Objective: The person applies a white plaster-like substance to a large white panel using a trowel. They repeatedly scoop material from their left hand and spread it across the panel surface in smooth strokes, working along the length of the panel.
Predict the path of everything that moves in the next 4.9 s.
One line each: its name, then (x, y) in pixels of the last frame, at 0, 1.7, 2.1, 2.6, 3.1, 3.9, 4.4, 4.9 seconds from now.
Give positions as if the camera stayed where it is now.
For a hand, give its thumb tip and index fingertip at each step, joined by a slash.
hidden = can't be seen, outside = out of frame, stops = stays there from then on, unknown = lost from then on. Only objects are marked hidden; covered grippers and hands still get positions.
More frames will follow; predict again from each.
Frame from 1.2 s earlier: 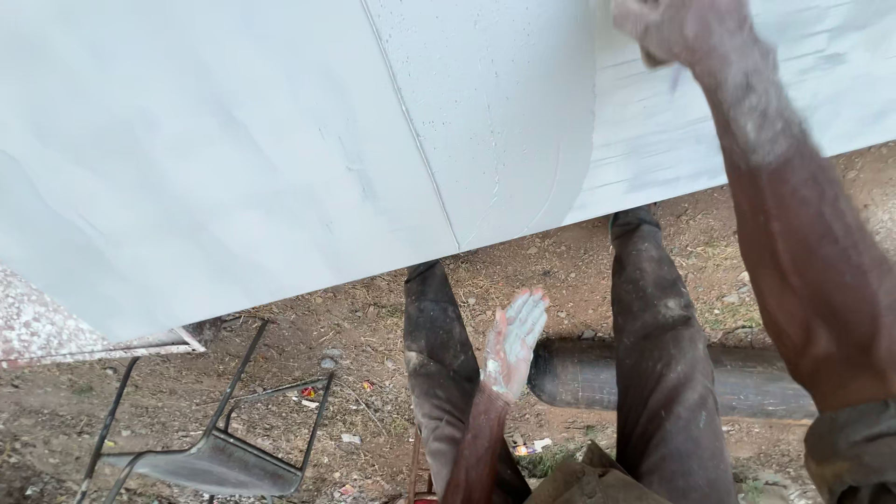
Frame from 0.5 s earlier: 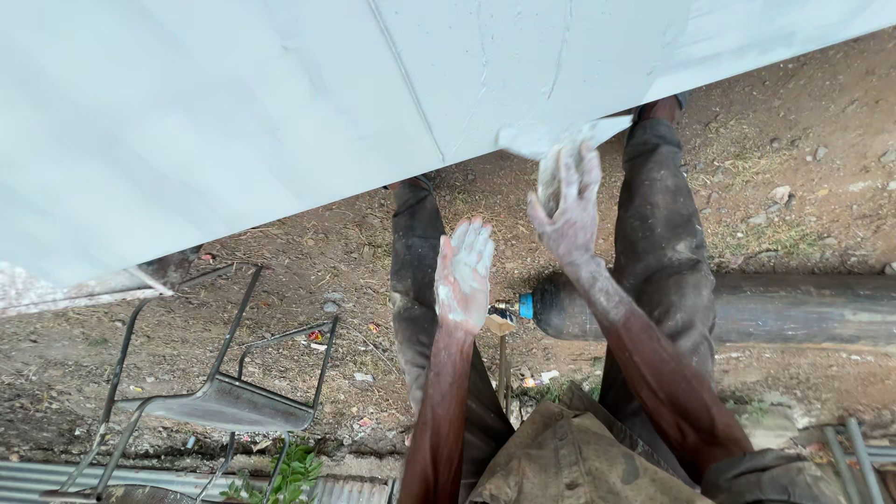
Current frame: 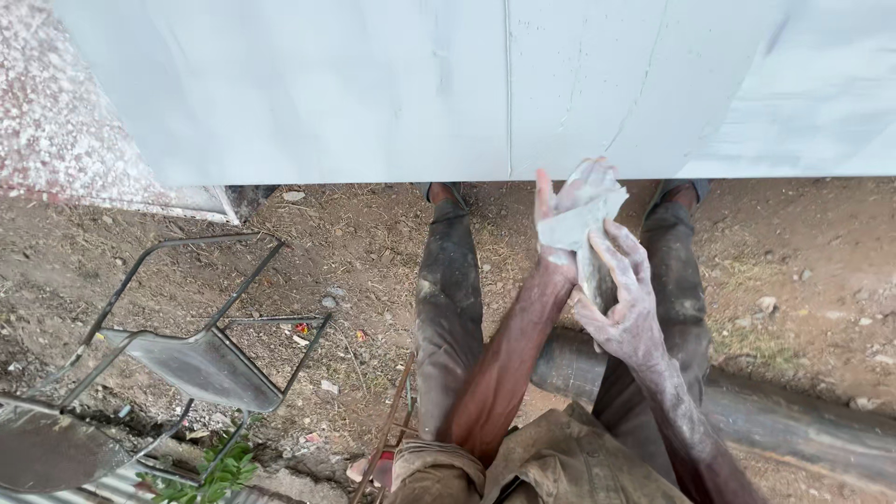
wide plaster scraper: (588, 241) outside (532, 192) (709, 236) (710, 221) outside (731, 383) outside
left hand: (535, 173)/(602, 153) (430, 261)/(472, 249) (407, 280)/(448, 263) (521, 162)/(595, 172) (550, 128)/(653, 53) (713, 100)/outside (864, 284)/outside (628, 8)/(790, 8)
right hand: (578, 295)/(600, 236) outside (522, 228)/(545, 194) (738, 300)/(664, 257) (710, 290)/(717, 211) outside (862, 419)/(680, 377) outside/(825, 256)

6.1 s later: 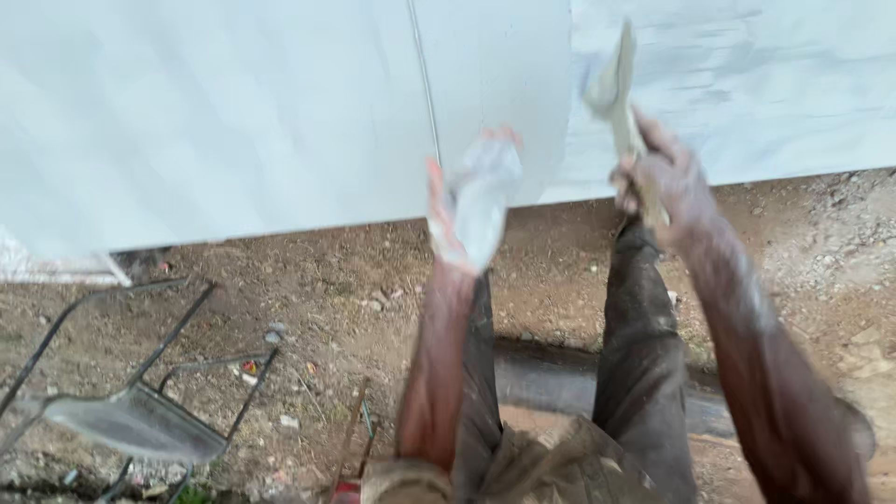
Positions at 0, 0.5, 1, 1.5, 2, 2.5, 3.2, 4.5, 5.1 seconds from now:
wide plaster scraper: (622, 112) (623, 63) (624, 20) (597, 160) (545, 229) (608, 288) hidden (568, 216) (555, 272)
left hand: (426, 168)/(491, 137) (505, 245)/(535, 238) (510, 242)/(538, 236) (484, 250)/(519, 235) (422, 249)/(464, 215) (553, 207)/(599, 203) (540, 242)/(553, 230) (477, 253)/(490, 251) (513, 218)/(558, 202)

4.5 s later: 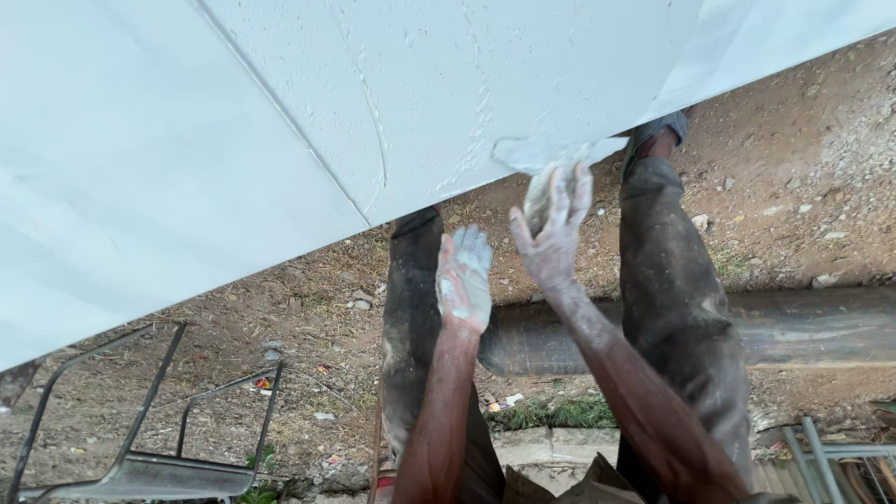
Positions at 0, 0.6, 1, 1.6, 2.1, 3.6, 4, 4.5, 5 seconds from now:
wide plaster scraper: (552, 168) (546, 256) (658, 138) outside outside outside outside (460, 256) (637, 309)
left hand: (445, 241)/(465, 228) (475, 193)/(533, 153) (455, 173)/(514, 128) (462, 148)/(515, 112) (443, 182)/(486, 122) (351, 288)/(403, 244) (349, 299)/(400, 257) (341, 341)/(385, 295) (413, 252)/(522, 173)
right hand: (513, 205)/(562, 159) (559, 316)/(558, 256) (659, 204)/(674, 119) outside outside outside outside (460, 283)/(463, 233) (639, 401)/(602, 304)

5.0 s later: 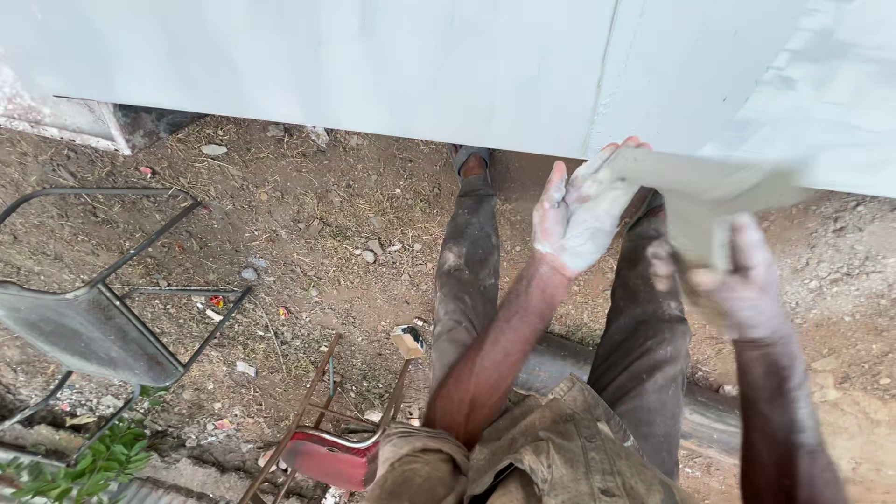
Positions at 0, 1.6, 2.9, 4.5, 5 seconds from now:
wide plaster scraper: (696, 203) (565, 34) (763, 198) hidden (722, 149)
left hand: (548, 157)/(625, 144) (419, 247)/(462, 231) (658, 111)/(737, 105) (609, 180)/(620, 180) (586, 206)/(595, 203)
right hand: (673, 266)/(675, 200) (546, 45)/outside (778, 244)/(773, 178) unknown

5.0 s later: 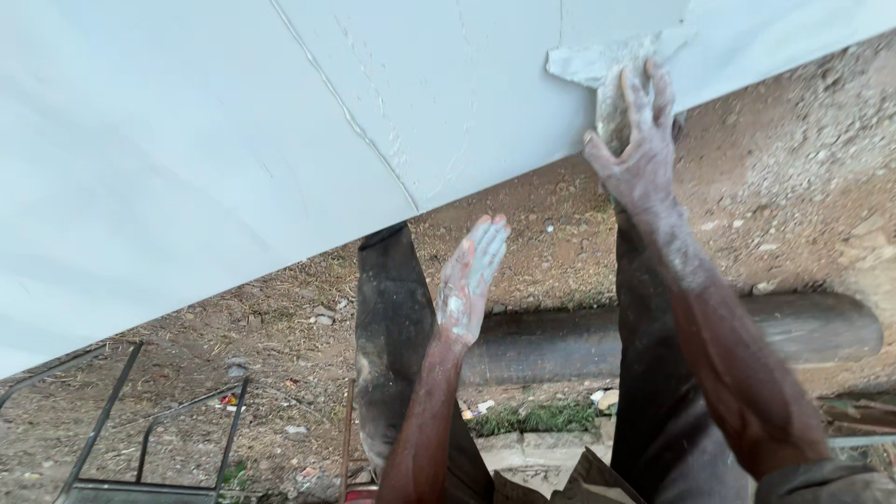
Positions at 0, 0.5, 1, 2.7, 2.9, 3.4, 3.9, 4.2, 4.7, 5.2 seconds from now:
wide plaster scraper: (619, 76) (533, 207) (524, 270) outside (420, 110) (575, 248) (549, 289) (597, 155) outside outside
left hand: (463, 246)/(485, 217) (433, 231)/(461, 215) (420, 223)/(479, 174) (378, 240)/(439, 198) (325, 325)/(368, 278) (391, 226)/(467, 201) (409, 209)/(475, 121) (348, 238)/(419, 164) (372, 329)/(414, 292) (355, 340)/(399, 298)
right hand: (587, 133)/(634, 65) (518, 252)/(544, 195) (542, 321)/(535, 266) outside (430, 173)/(441, 104) (610, 300)/(556, 269) (586, 359)/(570, 280) (588, 199)/(599, 120) outside (346, 20)/outside

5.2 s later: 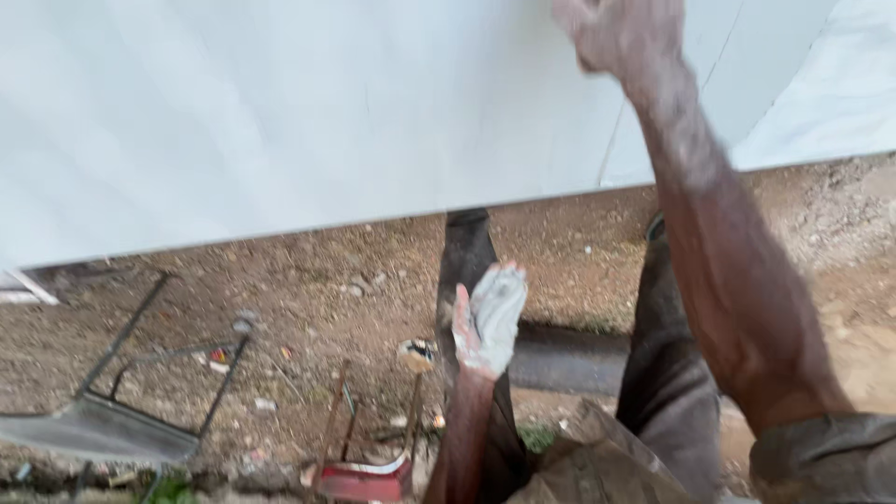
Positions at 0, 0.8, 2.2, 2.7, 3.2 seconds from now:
wide plaster scraper: (587, 28) (797, 261) outside (873, 6) (837, 1)
left hand: (454, 293)/(495, 267) (534, 230)/(612, 213) (644, 211)/(657, 189) (654, 214)/(661, 200) (655, 213)/(661, 198)
right hand: (564, 42)/outside (847, 313)/(754, 287) outside unknown

